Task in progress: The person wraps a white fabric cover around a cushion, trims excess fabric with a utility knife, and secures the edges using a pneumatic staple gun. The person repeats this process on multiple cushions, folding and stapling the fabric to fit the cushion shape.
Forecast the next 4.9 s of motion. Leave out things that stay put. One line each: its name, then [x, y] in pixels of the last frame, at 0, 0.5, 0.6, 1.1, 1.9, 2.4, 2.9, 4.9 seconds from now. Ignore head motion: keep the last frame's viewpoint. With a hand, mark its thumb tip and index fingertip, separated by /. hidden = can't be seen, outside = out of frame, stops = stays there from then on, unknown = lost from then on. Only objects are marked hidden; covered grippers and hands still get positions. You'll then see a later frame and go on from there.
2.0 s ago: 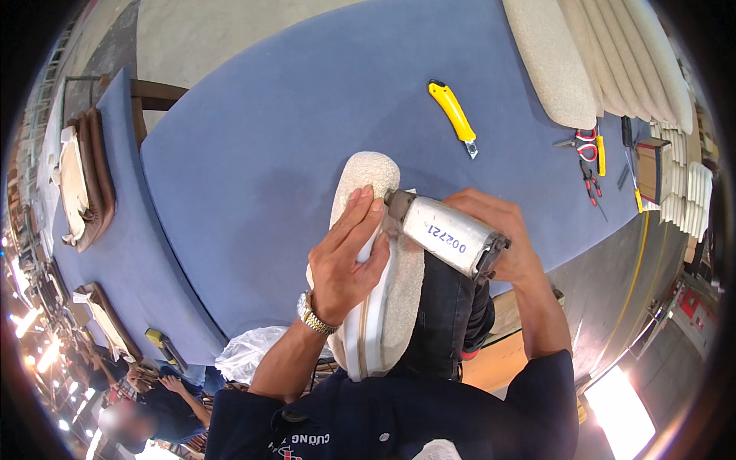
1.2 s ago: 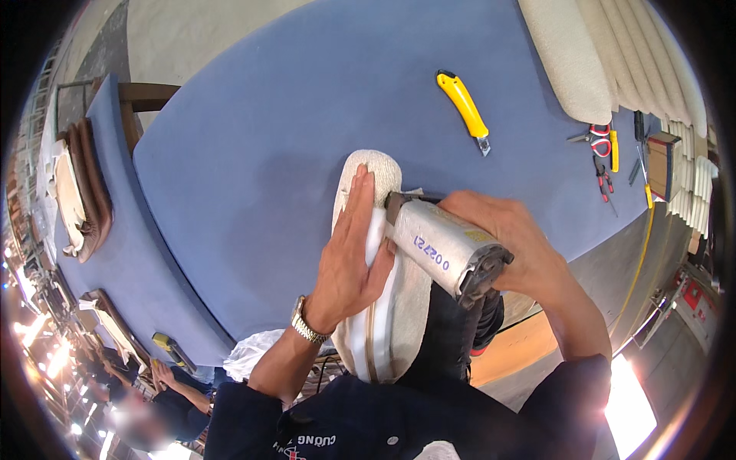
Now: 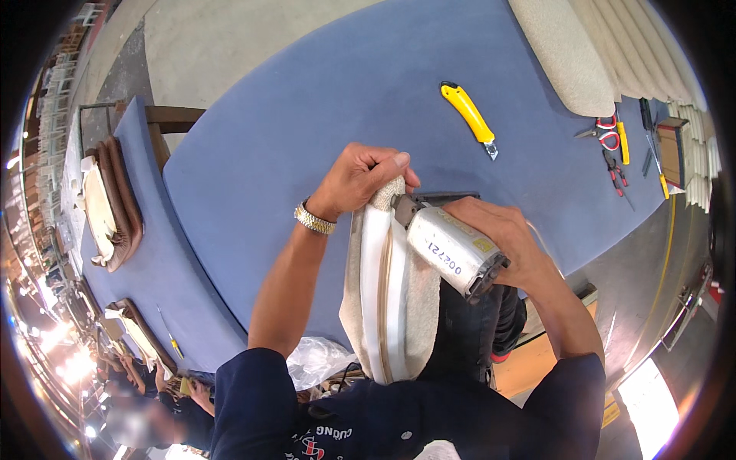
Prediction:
beige fabric-covered cushion: [388, 285] [387, 282] [386, 281] [376, 276] [382, 281] [385, 286] [383, 306] [470, 430]
silver pneumatic staple gun: [449, 247] [449, 250] [449, 250] [442, 249] [484, 221] [550, 218] stops
left hand: [404, 160]/[410, 183] [425, 164]/[414, 193] [422, 161]/[412, 193] [409, 152]/[405, 191] [389, 139]/[401, 171] [394, 221]/[381, 150] [334, 121]/[369, 148] [465, 441]/[448, 447]
right hand: [450, 268]/[439, 216] [447, 269]/[440, 223] [446, 269]/[440, 223] [442, 265]/[429, 217] [486, 243]/[484, 201] [496, 183]/[496, 167] [366, 256]/[370, 220] [477, 420]/[504, 390]

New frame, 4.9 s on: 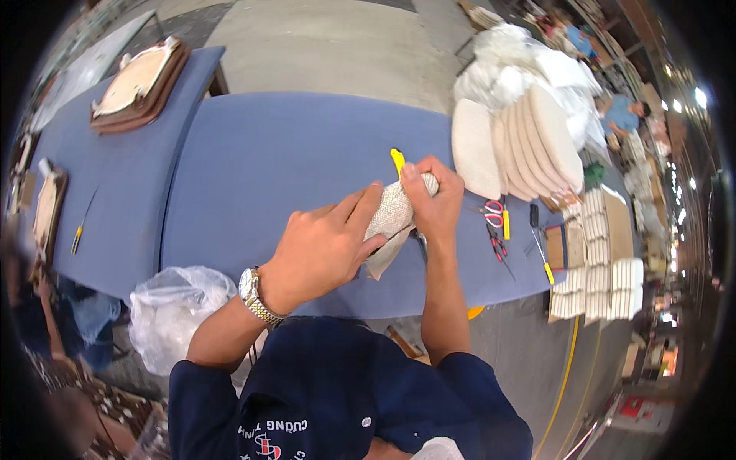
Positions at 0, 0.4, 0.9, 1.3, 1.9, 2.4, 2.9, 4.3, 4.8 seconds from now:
beige fabric-covered cushion: [385, 224] [366, 217] [375, 228] [389, 229] [271, 231] [234, 239] [245, 249] [314, 261] [306, 275]
yellow utility knife: [399, 162] [399, 162] [399, 162] [399, 162] [399, 162] [399, 162] [399, 162] [415, 164] [331, 243]
left hand: [380, 245]/[378, 188] [370, 230]/[345, 179] [360, 274]/[361, 203] [392, 272]/[392, 192] [223, 190]/[238, 153] [167, 165]/[212, 185] [153, 179]/[196, 195] [252, 182]/[262, 194] [259, 217]/[258, 216]
right hand: [395, 172]/[407, 180] [406, 154]/[376, 177] [433, 143]/[391, 167] [488, 188]/[462, 140] [291, 221]/[293, 187] [220, 236]/[224, 222] [283, 232]/[285, 227] [409, 166]/[419, 161] [337, 281]/[340, 262]

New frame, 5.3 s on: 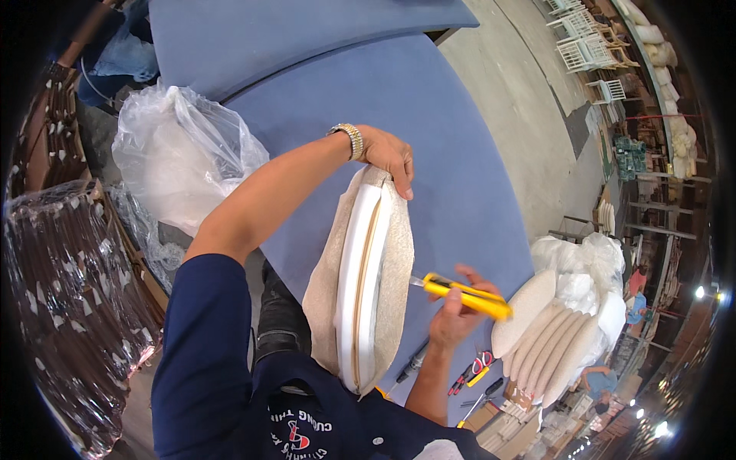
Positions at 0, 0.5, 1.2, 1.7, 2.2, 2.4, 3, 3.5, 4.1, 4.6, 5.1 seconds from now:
beige fabric-covered cushion: [362, 279] [353, 270] [354, 268] [353, 268] [354, 270] [365, 274] [337, 273] [340, 275] [333, 268] [337, 268] [318, 260]
yellow utility knife: [463, 297] [387, 238] [371, 219] [371, 218] [413, 247] [449, 229] [402, 178] [389, 163] [389, 156] [399, 151] [399, 153]
left hand: [406, 202]/[392, 196] [407, 196]/[385, 189] [405, 194]/[380, 189] [407, 193]/[382, 190] [412, 171]/[391, 184] [398, 152]/[397, 174] [381, 198]/[371, 140] [375, 190]/[384, 151] [368, 187]/[377, 146] [373, 187]/[382, 142] [363, 177]/[375, 135]
right hand: [449, 287]/[476, 285] [359, 241]/[363, 235] [336, 239]/[340, 229] [339, 234]/[344, 226] [385, 232]/[398, 230] [418, 203]/[438, 203] [369, 171]/[383, 174] [384, 174]/[396, 163] [380, 167]/[391, 143] [390, 164]/[398, 145] [377, 165]/[389, 148]

